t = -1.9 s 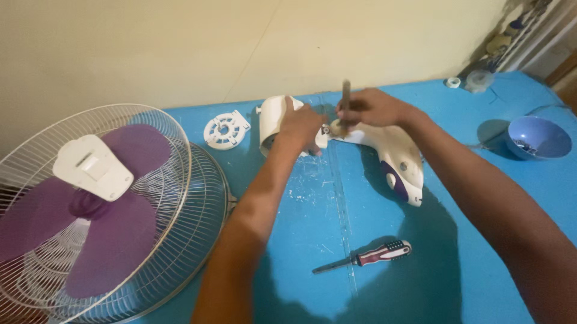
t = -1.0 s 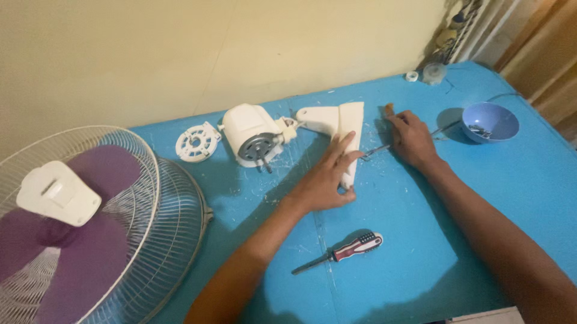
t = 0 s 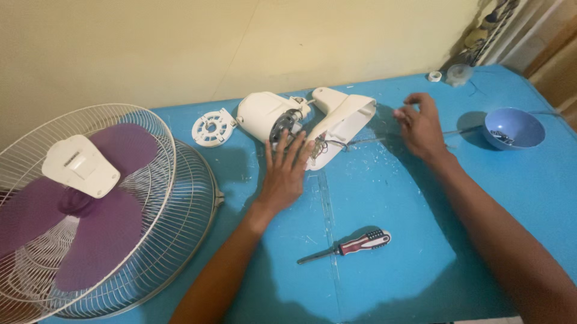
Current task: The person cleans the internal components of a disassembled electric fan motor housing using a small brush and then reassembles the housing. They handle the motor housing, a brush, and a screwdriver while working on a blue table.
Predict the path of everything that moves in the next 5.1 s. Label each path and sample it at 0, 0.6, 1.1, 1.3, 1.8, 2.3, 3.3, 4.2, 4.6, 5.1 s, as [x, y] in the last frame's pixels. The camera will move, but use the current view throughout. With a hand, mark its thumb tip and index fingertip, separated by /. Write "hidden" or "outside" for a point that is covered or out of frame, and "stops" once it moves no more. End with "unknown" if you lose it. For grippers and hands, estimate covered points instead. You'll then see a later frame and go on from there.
small brown cleaning brush: [401, 115] [373, 122] [395, 129] [398, 136] [349, 145] [325, 162] [396, 151] [391, 130] [399, 139] [345, 157]
left hand: [302, 166]/[311, 140] [270, 160]/[284, 132] [276, 154]/[284, 128] [297, 161]/[283, 129] [302, 166]/[298, 134] [306, 173]/[299, 155] [322, 174]/[328, 159] [327, 158]/[334, 119] [335, 158]/[333, 137] [323, 162]/[318, 156]
right hand: [396, 115]/[397, 111] [370, 127]/[364, 112] [389, 127]/[387, 115] [399, 135]/[397, 127] [353, 166]/[348, 153] [340, 182]/[335, 169] [390, 151]/[389, 151] [393, 134]/[386, 131] [392, 133]/[391, 128] [337, 169]/[347, 161]

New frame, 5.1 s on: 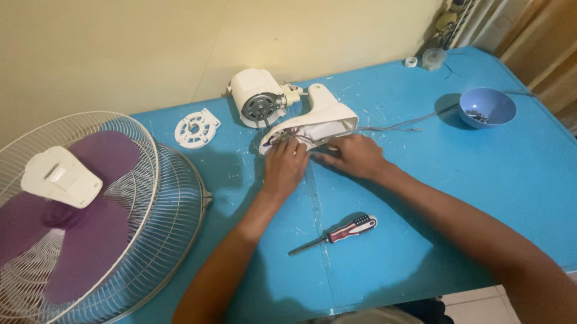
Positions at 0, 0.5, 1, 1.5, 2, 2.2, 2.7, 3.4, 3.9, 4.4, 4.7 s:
small brown cleaning brush: [330, 147] [322, 132] [328, 132] [395, 128] [356, 115] [344, 121] [318, 140] [320, 136] [325, 141] [339, 132] [333, 135]
thin fan pull cord: hidden hidden hidden [364, 132] [339, 121] [326, 122] [317, 152] [313, 146] [305, 157] [260, 173] [233, 201]
left hand: [309, 153]/[304, 148] [309, 160]/[306, 145] [310, 160]/[307, 149] [309, 159]/[308, 148] [309, 160]/[309, 148] [308, 160]/[308, 148] [306, 159]/[308, 147] [309, 160]/[309, 147] [299, 171]/[302, 168] [246, 195]/[248, 192] [304, 172]/[296, 171]
right hand: [323, 159]/[332, 150] [324, 138]/[329, 136] [339, 135]/[335, 128] [388, 132]/[389, 123] [364, 118]/[360, 113] [350, 126]/[343, 117] [325, 154]/[315, 138] [317, 142]/[314, 140] [330, 161]/[319, 139] [344, 140]/[341, 134] [339, 139]/[337, 133]

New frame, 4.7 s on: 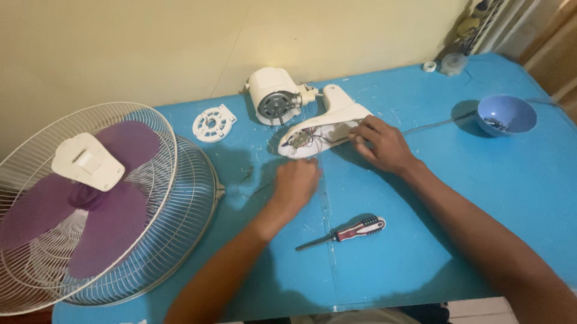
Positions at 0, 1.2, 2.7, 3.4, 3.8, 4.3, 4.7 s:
small brown cleaning brush: [350, 135] [363, 126] [387, 124] [386, 124] [382, 128] [340, 133] [361, 122]
left hand: [318, 170]/[310, 169] [309, 165]/[304, 164] [311, 163]/[302, 161] [306, 161]/[298, 130] [305, 161]/[299, 130] [305, 162]/[300, 131] [305, 160]/[295, 133]
right hand: [355, 139]/[354, 133] [365, 144]/[363, 132] [393, 141]/[392, 133] [392, 141]/[390, 133] [393, 143]/[390, 137] [343, 149]/[337, 135] [357, 140]/[354, 129]

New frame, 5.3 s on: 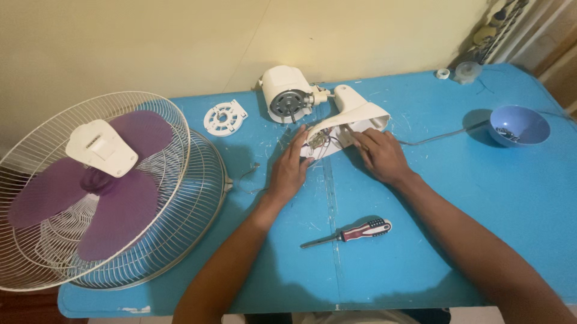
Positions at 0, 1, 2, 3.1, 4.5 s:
small brown cleaning brush: [352, 133] [334, 150] [337, 134] [371, 124] [361, 129]
left hand: [313, 160]/[306, 131] [309, 155]/[300, 125] [311, 154]/[307, 126] [303, 148]/[301, 122] [298, 140]/[298, 138]
right hand: [356, 146]/[353, 136] [346, 158]/[338, 148] [344, 152]/[336, 136] [374, 138]/[369, 125] [367, 141]/[362, 130]

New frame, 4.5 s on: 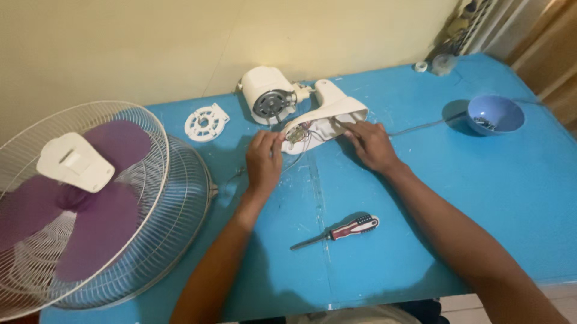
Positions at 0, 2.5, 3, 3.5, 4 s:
white fan motor housing with mounting base: [315, 110] [317, 108] [317, 108] [313, 103] [305, 99]
small brown cleaning brush: [342, 125] [341, 122] [356, 113] [355, 84] [334, 86]
left hand: [279, 140]/[280, 138] outside [317, 144]/[318, 116] [316, 144]/[300, 102] [302, 142]/[294, 89]
right hand: [348, 136]/[343, 126] [350, 135]/[346, 124] [356, 127]/[354, 113] [358, 89]/[358, 77] [341, 88]/[338, 78]

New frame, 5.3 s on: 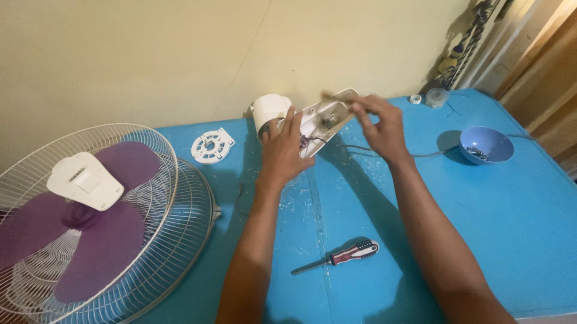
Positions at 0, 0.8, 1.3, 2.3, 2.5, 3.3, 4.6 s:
small brown cleaning brush: [341, 100] [346, 111] [362, 95] [355, 112] [363, 124] [369, 111] [367, 122]
left hand: [310, 162]/[299, 112] [310, 165]/[308, 115] [310, 165]/[308, 115] [307, 166]/[316, 119] stops
right hand: [354, 105]/[350, 98] [359, 119]/[348, 109] [376, 94]/[372, 92] [362, 121]/[354, 113] [368, 118]/[368, 118] [372, 110]/[372, 108] [375, 126]/[371, 120]

